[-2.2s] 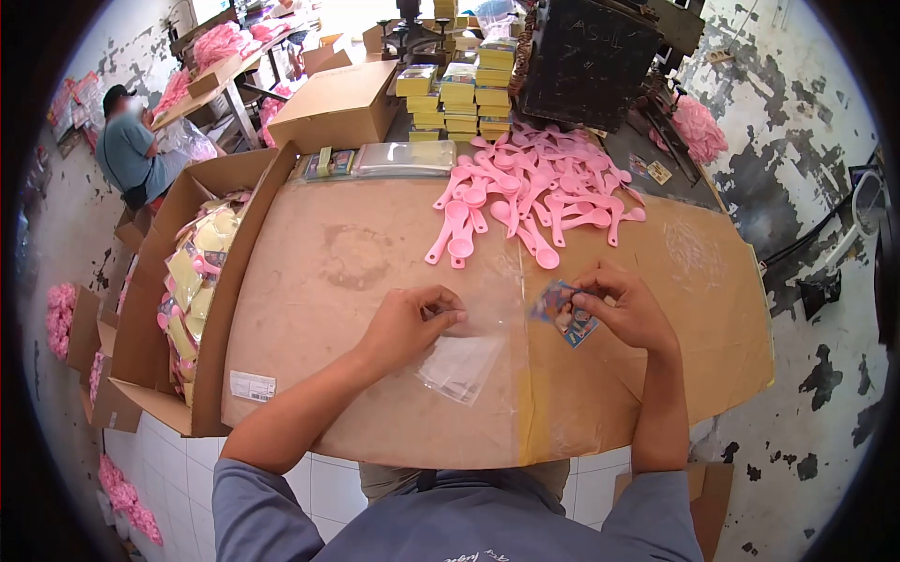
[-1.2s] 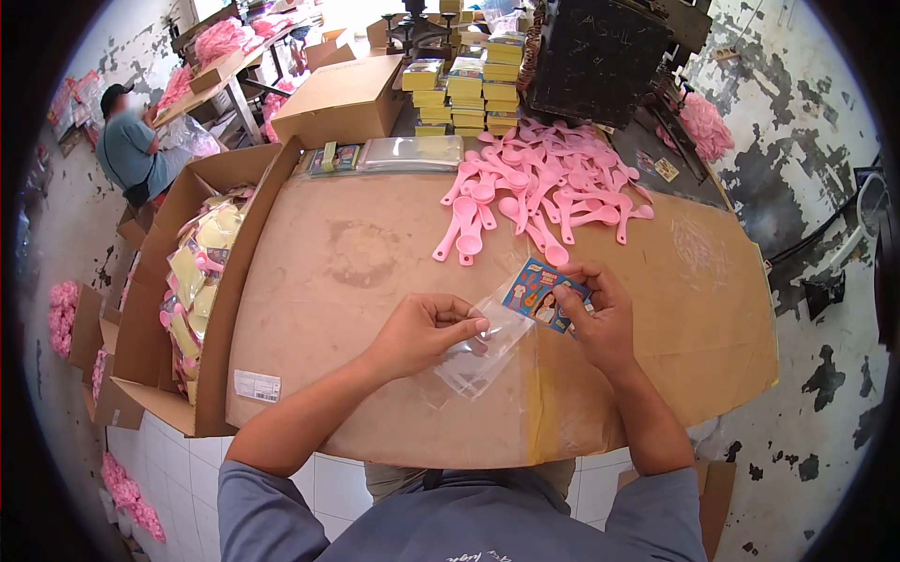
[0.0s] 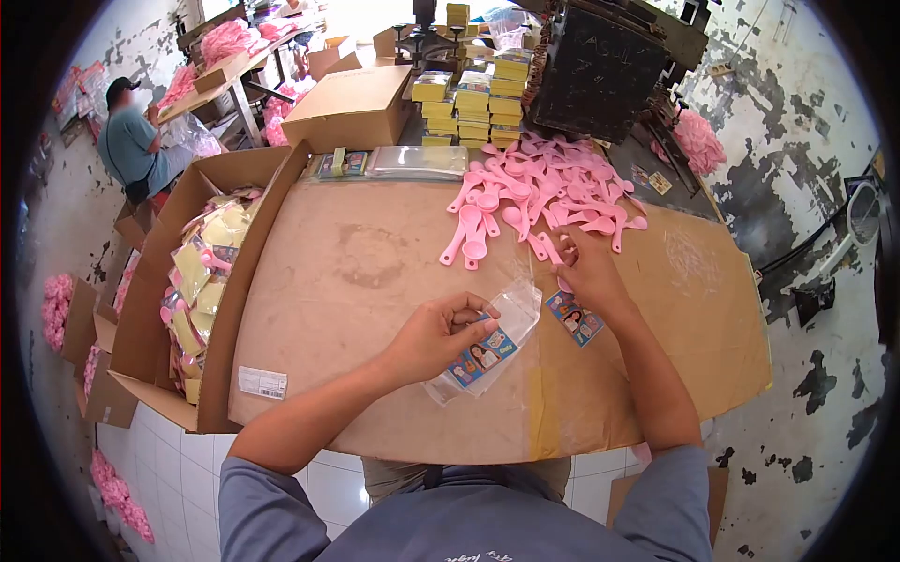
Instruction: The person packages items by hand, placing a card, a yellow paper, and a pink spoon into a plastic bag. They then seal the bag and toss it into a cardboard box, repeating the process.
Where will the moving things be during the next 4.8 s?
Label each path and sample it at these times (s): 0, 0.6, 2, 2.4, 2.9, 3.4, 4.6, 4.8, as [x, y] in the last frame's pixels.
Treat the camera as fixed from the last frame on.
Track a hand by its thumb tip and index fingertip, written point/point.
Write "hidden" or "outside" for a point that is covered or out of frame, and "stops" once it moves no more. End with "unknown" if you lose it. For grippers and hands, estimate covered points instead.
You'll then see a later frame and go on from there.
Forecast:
clear plastic bag: [485, 344] [485, 353] [495, 343] [496, 355] [480, 379] [488, 331] [501, 342] [506, 341]
blue picture card with yellow back: [481, 354] [486, 360] [494, 353] [492, 369] [483, 382] [488, 338] [501, 346] [505, 345]
pink plastic spoon: [553, 250] [522, 282] [481, 391] [471, 402] [450, 407] [484, 372] [487, 383] [492, 380]
left hand: [491, 323]/[495, 319] [496, 332]/[501, 322] [486, 324]/[492, 286] [492, 336]/[496, 297] [491, 354]/[500, 310] [478, 311]/[489, 285] [480, 310]/[492, 297] [479, 316]/[496, 306]
right hand: [558, 267]/[555, 237] [523, 284]/[528, 233] [543, 295]/[532, 270] [508, 313]/[502, 295] [516, 310]/[512, 298] [705, 250]/[703, 233] [529, 310]/[518, 302] [536, 313]/[524, 307]

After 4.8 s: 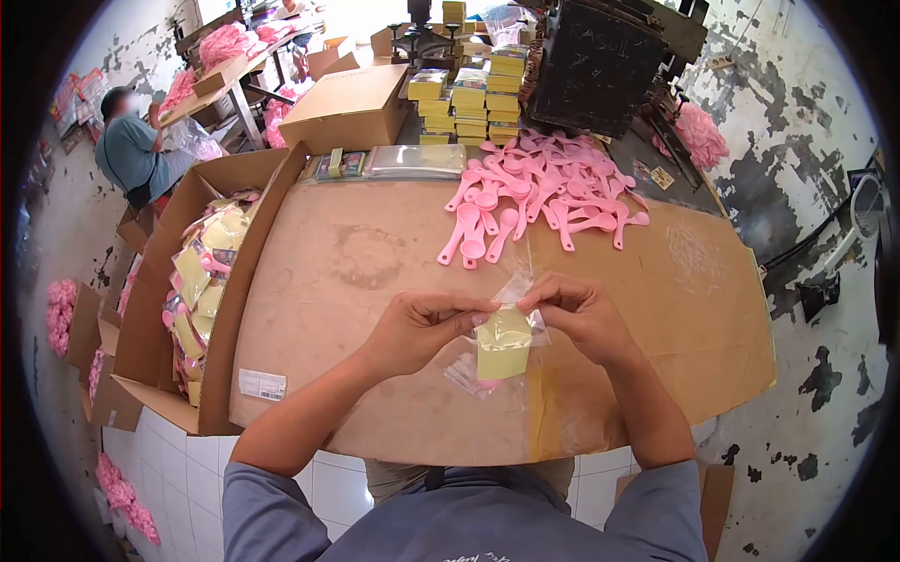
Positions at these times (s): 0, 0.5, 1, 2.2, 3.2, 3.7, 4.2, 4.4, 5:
blue picture card with yellow back: [502, 346] [501, 346] [496, 328] hidden hidden hidden hidden hidden hidden
clear plastic bag: hidden hidden hidden [476, 332] [481, 345] [442, 318] [457, 351] [465, 347] [466, 361]
blue picture card with yellow back: hidden hidden hidden [580, 308] [520, 360] [527, 345] [533, 303] [525, 327] [516, 341]
left hand: [475, 316]/[492, 306] [481, 317]/[493, 306] [474, 303]/[483, 281] [467, 324]/[465, 311] [468, 315]/[461, 311] [449, 290]/[458, 282] [476, 314]/[480, 315] [484, 327]/[488, 327] [488, 338]/[491, 334]
right hand: [534, 312]/[521, 307] [528, 317]/[519, 309] [517, 332]/[506, 310] [585, 319]/[589, 292] [534, 358]/[520, 347] [535, 342]/[523, 330] [541, 307]/[538, 277] [538, 317]/[525, 300] [522, 329]/[513, 312]

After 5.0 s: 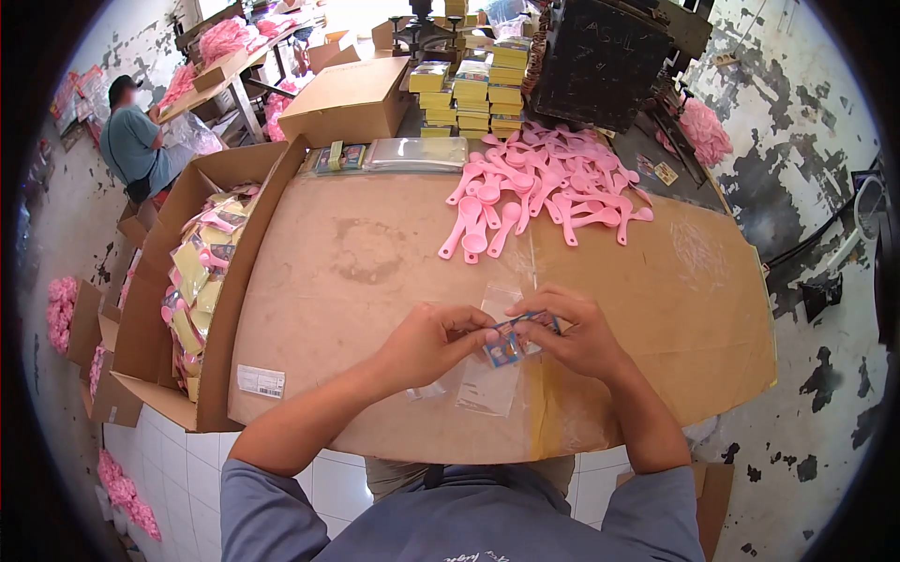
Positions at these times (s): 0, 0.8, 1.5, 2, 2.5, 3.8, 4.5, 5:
clear plastic bag: [467, 358] [465, 347] [466, 348] [469, 361] [489, 363] [477, 373] [473, 347] [472, 339]
blue picture card with yellow back: [519, 339] [464, 349] [468, 349] [469, 365] [489, 372] [474, 379] [465, 355] [468, 351]
pink plastic spoon: [567, 221] [566, 222] [538, 283] [500, 325] [482, 369] hidden [492, 340] [482, 317]
left hand: [490, 335]/[492, 330] [478, 311]/[480, 310] [482, 310]/[488, 301] [488, 320]/[496, 318] [489, 328]/[508, 313] [491, 352]/[493, 303] [482, 322]/[487, 316] [465, 292]/[478, 288]
right hand: [525, 326]/[515, 308] [569, 239]/[575, 218] [580, 268]/[570, 267] [533, 303]/[529, 276] [511, 339]/[502, 328] [495, 319]/[499, 296] [564, 266]/[564, 254] [729, 266]/[734, 240]

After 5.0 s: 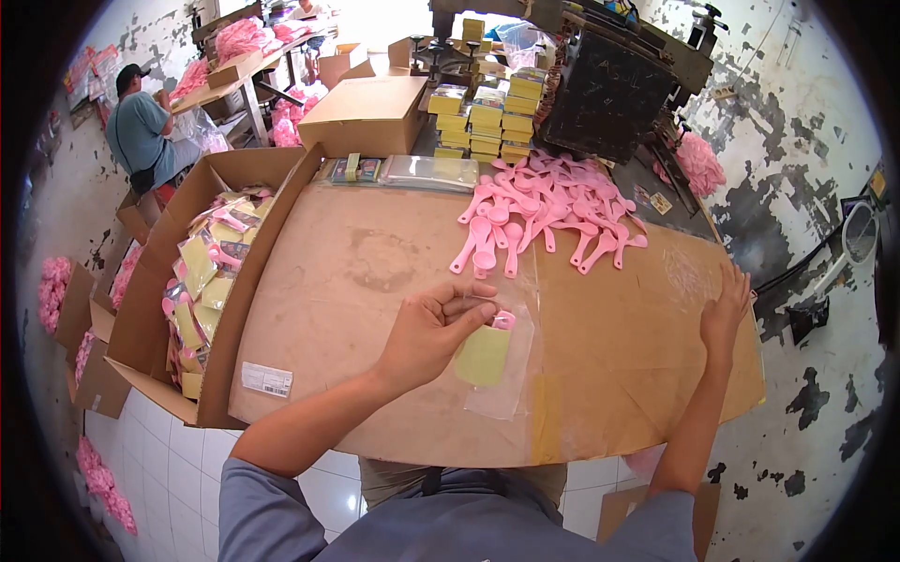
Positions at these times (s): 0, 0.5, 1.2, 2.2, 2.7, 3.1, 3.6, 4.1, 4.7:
clear plastic bag: [487, 344] [488, 351] [497, 358] [507, 352] [512, 349] [509, 343] [510, 338] stops
blue picture card with yellow back: [482, 355] [488, 359] [497, 369] [507, 353] [509, 352] [508, 345] [510, 338] stops
pink plastic spoon: [502, 322] [504, 321] hidden [495, 383] [497, 379] [496, 375] [495, 369] [497, 367] [493, 375]
left hand: [483, 300]/[493, 299] [482, 304]/[493, 310] [486, 306]/[499, 314] [489, 324]/[497, 314] [482, 329]/[504, 322] [482, 312]/[486, 307] [499, 321]/[498, 329] [500, 329]/[488, 333] [496, 324]/[489, 304]
right hand: [717, 289]/[723, 264] [512, 334]/[509, 319] [515, 343]/[510, 338] [530, 327]/[524, 320] [538, 329]/[526, 323] [546, 324]/[527, 316] [540, 318]/[526, 312] [539, 324]/[530, 313] [535, 322]/[532, 282]

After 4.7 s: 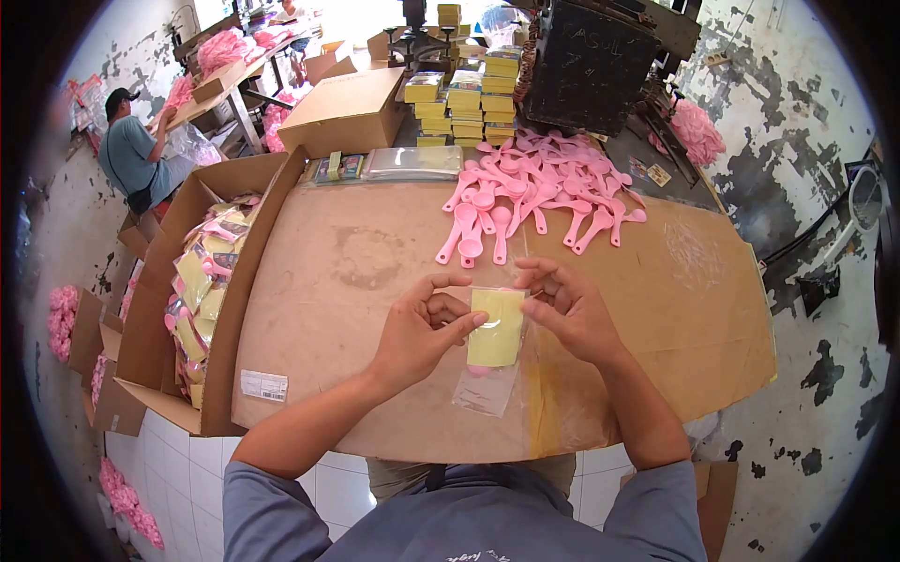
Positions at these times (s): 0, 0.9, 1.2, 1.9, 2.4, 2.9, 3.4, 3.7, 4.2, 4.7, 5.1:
clear plastic bag: [485, 386] [491, 360] [471, 363] [449, 364] [430, 373] [404, 385] [404, 384] [410, 388] [484, 327] stops
stack of blue picture cards: [336, 169] [336, 169] [336, 169] [336, 169] [336, 169] [327, 170] [326, 171] [326, 169] [346, 179] [528, 376] [564, 342]
yellow paper band: [333, 166] [333, 166] [333, 166] [333, 166] [333, 166] [336, 165] [322, 169] [327, 167] [341, 178] [505, 373] [490, 350]
left hand: [479, 316]/[472, 295] [472, 305]/[463, 289] [486, 327]/[478, 324] [471, 329]/[468, 322] [474, 331]/[470, 322] [477, 325]/[483, 292] [478, 325]/[481, 288] [475, 329]/[482, 294] [472, 321]/[457, 276] [518, 409]/[540, 355] [507, 387]/[523, 334]
right hand: [520, 311]/[514, 269] [521, 323]/[520, 317] [520, 311]/[521, 293] [543, 274]/[553, 246] [382, 217]/[371, 187] [343, 181]/[345, 155] [340, 184]/[350, 167] [336, 183]/[342, 154] [356, 197]/[352, 156] [544, 402]/[523, 330] [576, 375]/[564, 306]

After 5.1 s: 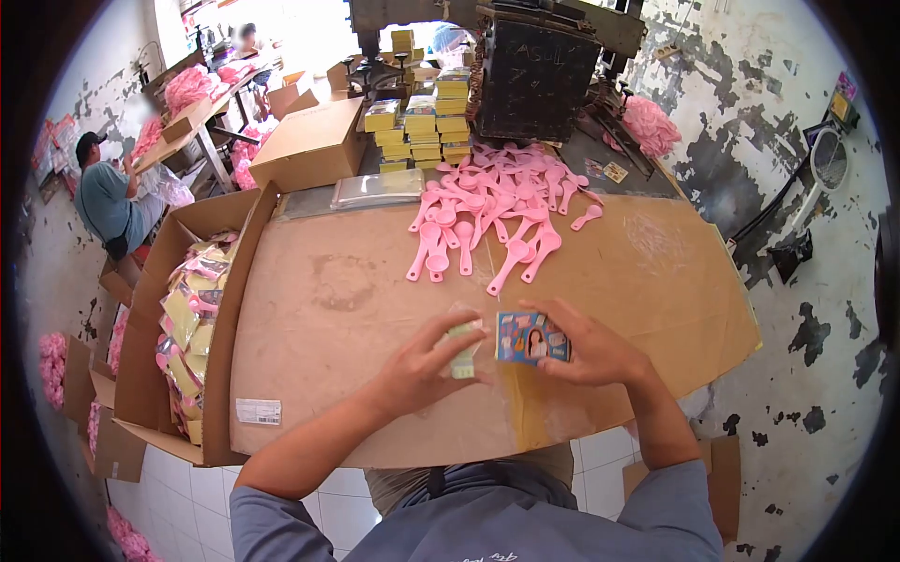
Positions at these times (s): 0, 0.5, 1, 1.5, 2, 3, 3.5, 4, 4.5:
clear plastic bag: [449, 327] [449, 327] [449, 327] [449, 327] [449, 327] [450, 352] [423, 372] [435, 373] [436, 373]
yellow paper band: [463, 351] [475, 371] [490, 377] [484, 362] [533, 382] hidden hidden hidden hidden
blue picture card with yellow back: hidden hidden hidden hidden hidden hidden [526, 323] [491, 297] [490, 323]
left hand: [483, 385]/[490, 333] [483, 393]/[488, 336] [491, 385]/[490, 324] [475, 360]/[487, 350] [486, 389]/[496, 378] [447, 342]/[434, 317] [441, 334]/[441, 318] [455, 334]/[460, 336] [458, 345]/[465, 339]
right hand: [547, 366]/[527, 304] [492, 395]/[492, 338] [499, 376]/[501, 366] [496, 387]/[491, 366] [556, 383]/[561, 374] [705, 396]/[708, 390] [547, 326]/[553, 309] [519, 292]/[513, 281] [506, 303]/[494, 293]

